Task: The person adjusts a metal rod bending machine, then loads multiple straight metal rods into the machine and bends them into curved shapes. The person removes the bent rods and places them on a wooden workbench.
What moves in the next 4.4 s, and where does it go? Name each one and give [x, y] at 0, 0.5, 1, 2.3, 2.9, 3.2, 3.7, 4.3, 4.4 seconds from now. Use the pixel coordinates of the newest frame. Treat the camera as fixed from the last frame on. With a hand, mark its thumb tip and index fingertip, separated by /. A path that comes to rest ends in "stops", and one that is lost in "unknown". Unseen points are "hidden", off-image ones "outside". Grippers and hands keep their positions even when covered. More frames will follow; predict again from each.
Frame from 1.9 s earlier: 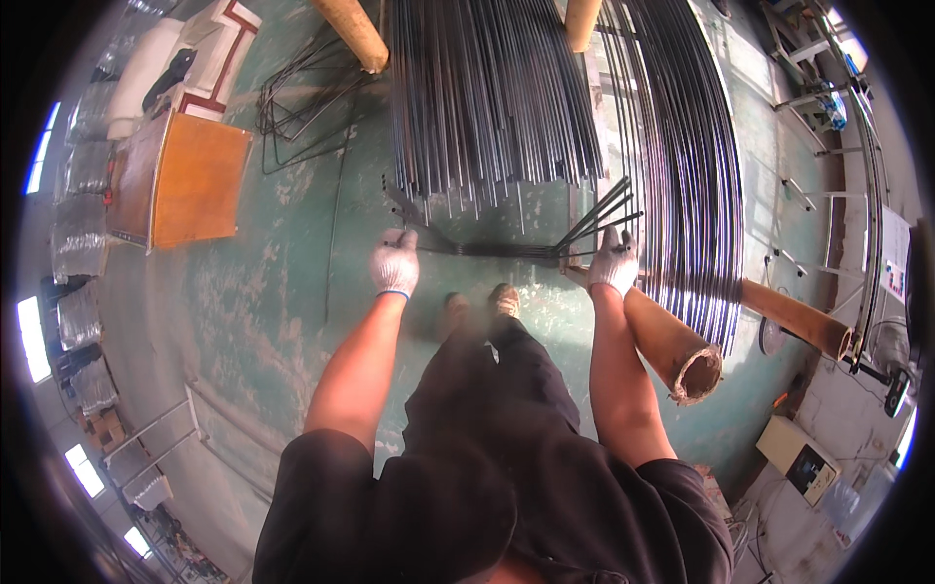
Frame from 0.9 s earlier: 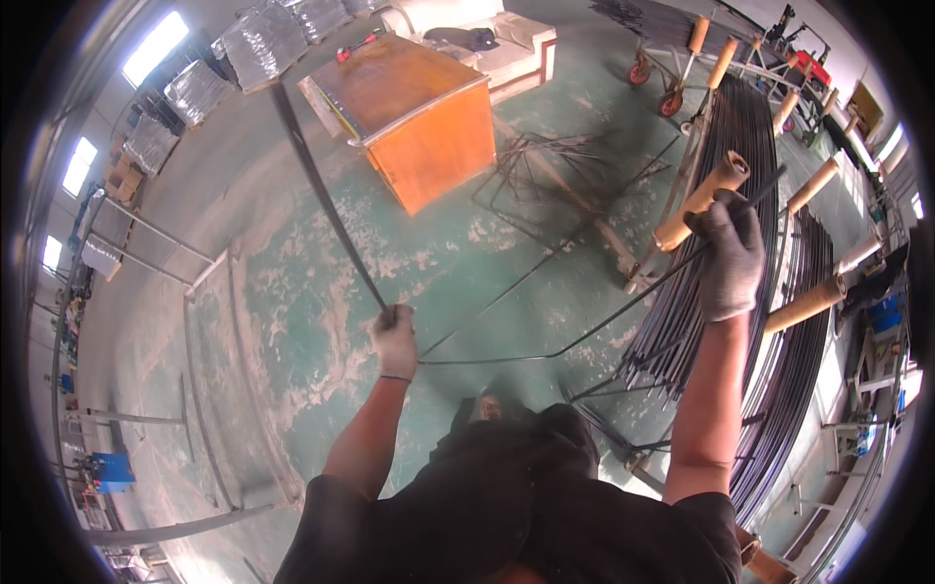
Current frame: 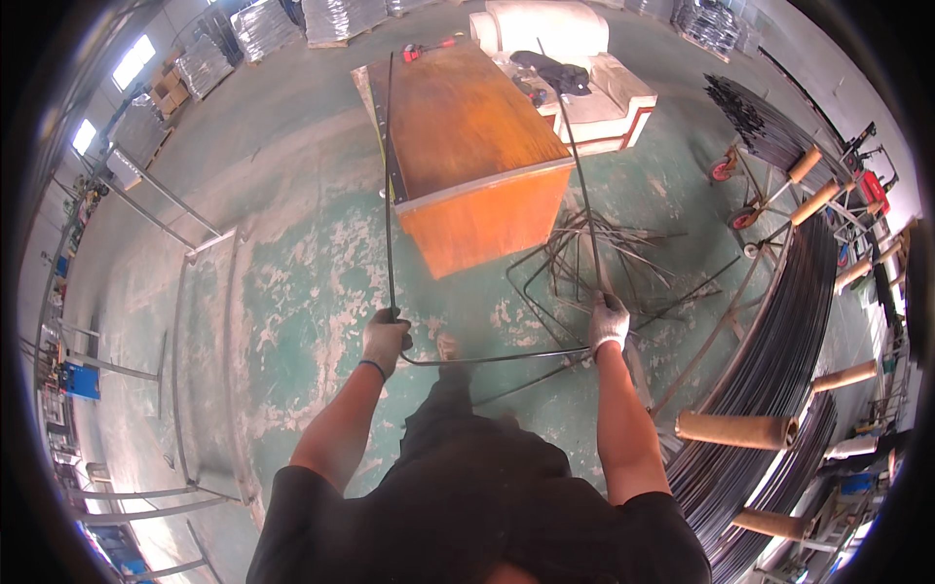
U-shaped bent metal rod: [497, 358] [483, 252] [491, 197] [494, 204] [446, 85] [462, 175] [469, 200] stops
left hand: [407, 321]/[401, 307] [403, 240]/[399, 228] [435, 200]/[435, 192] [446, 210]/[442, 210] [442, 51]/[447, 50] [406, 154]/[406, 151] [443, 207]/[442, 201] [440, 227]/[441, 221] [440, 228]/[441, 222]
right hand: [598, 293]/[597, 296] [559, 197]/[561, 205] [539, 163]/[544, 164] [552, 182]/[555, 181] [452, 104]/[444, 99] [470, 175]/[462, 171] [476, 201]/[475, 201] [472, 211]/[471, 207] [482, 203]/[481, 200]

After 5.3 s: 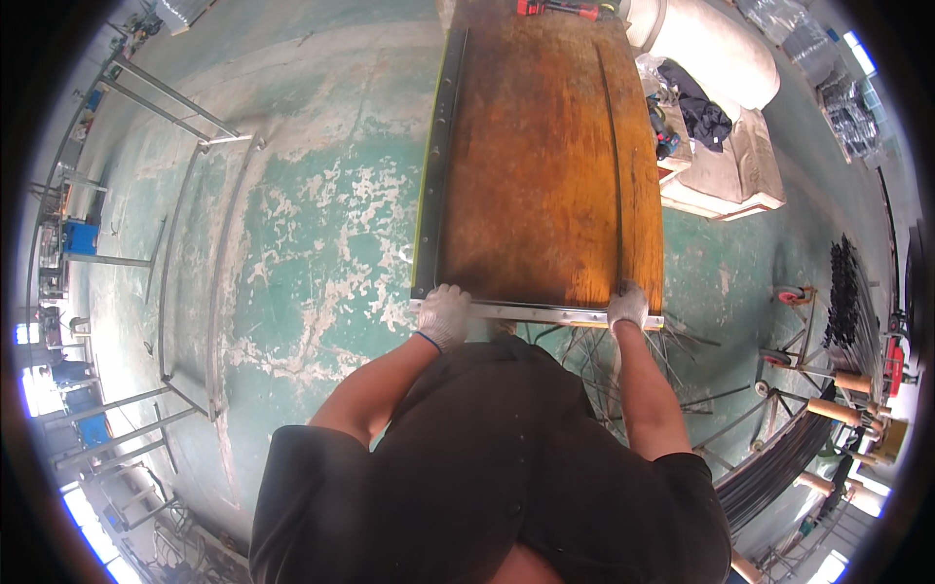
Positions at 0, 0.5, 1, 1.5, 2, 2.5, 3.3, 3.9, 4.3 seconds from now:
U-shaped bent metal rod: [532, 305] [534, 306] [490, 435] [473, 576] outside outside outside outside [415, 577]
left hand: [460, 317]/[461, 305] [454, 301]/[452, 292] [555, 314]/[554, 303] [597, 572]/[598, 578] outside outside outside outside outside
right hand: [616, 295]/[623, 283] [636, 256]/[622, 263] [554, 490]/[551, 472] [451, 569]/[458, 563] [417, 563]/[420, 563] [415, 559]/[416, 555] outside outside outside

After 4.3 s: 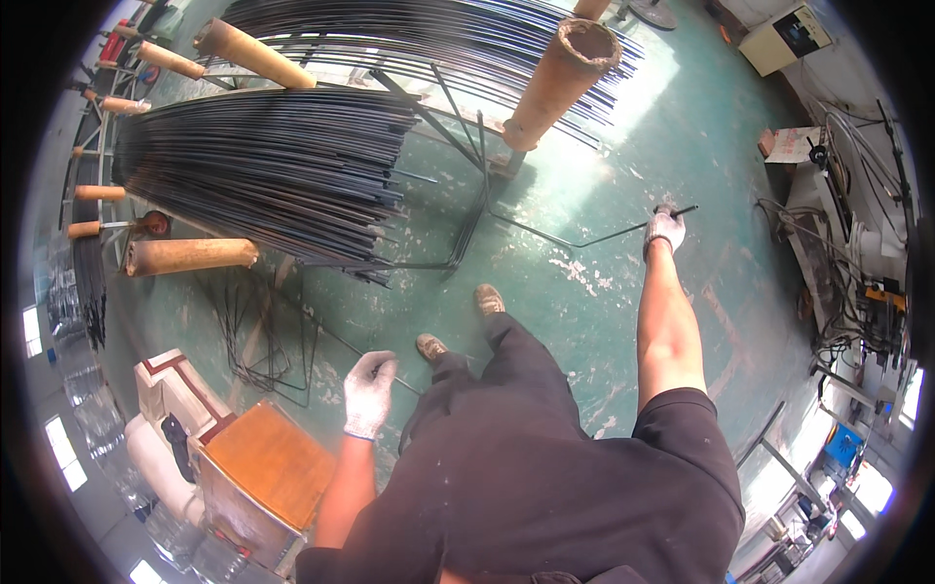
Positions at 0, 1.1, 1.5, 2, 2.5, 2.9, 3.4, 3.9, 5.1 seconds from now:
U-shaped bent metal rod: [533, 231] [498, 240] [498, 240] [498, 240] [498, 240] [498, 240] [498, 240] [498, 240] hidden
U-shaped bent metal rod: hidden hidden hidden hidden [434, 265] [438, 259] [433, 275] [413, 312] [320, 535]
left hand: [389, 363]/[389, 356] [384, 354]/[383, 349] [388, 386]/[387, 380] [389, 374]/[388, 368] [390, 369]/[388, 363] [382, 346]/[380, 340] [377, 352]/[374, 345] [345, 367]/[342, 352] [248, 558]/[247, 552]
right hand: [664, 202]/[661, 204] [476, 259]/[478, 244] [386, 276]/[390, 272] [391, 270]/[399, 268] [376, 282]/[380, 269] [359, 276]/[365, 272] [372, 304]/[373, 299] [303, 376]/[304, 365] [271, 459]/[261, 443]

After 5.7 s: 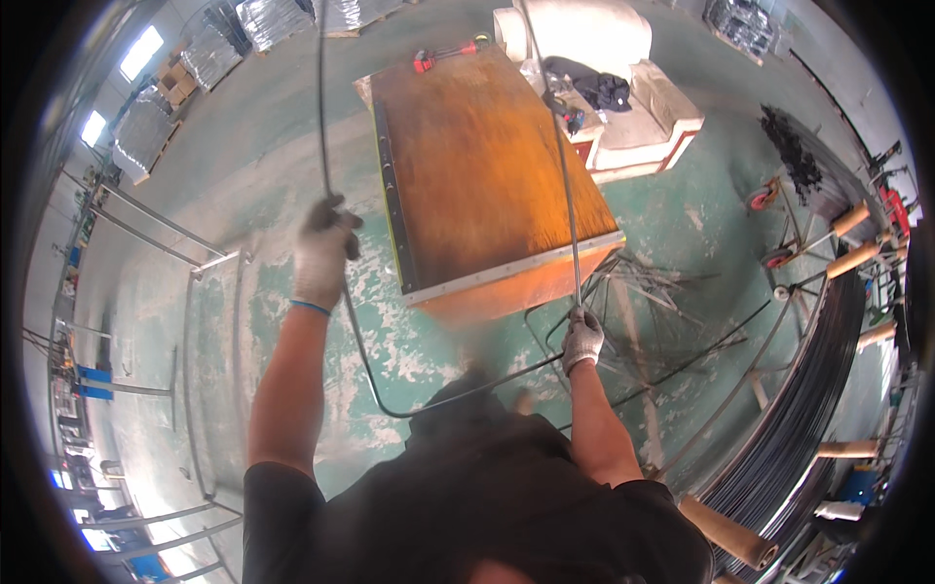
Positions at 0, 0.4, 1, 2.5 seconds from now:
U-shaped bent metal rod: [476, 390] [501, 320] [501, 258] [515, 278]
left hand: [350, 215]/[347, 199] [419, 263]/[411, 248] [453, 289]/[456, 277] [461, 311]/[458, 297]
right hand: [578, 306]/[571, 311] [594, 262]/[588, 272] [543, 258]/[541, 241] [586, 245]/[591, 237]

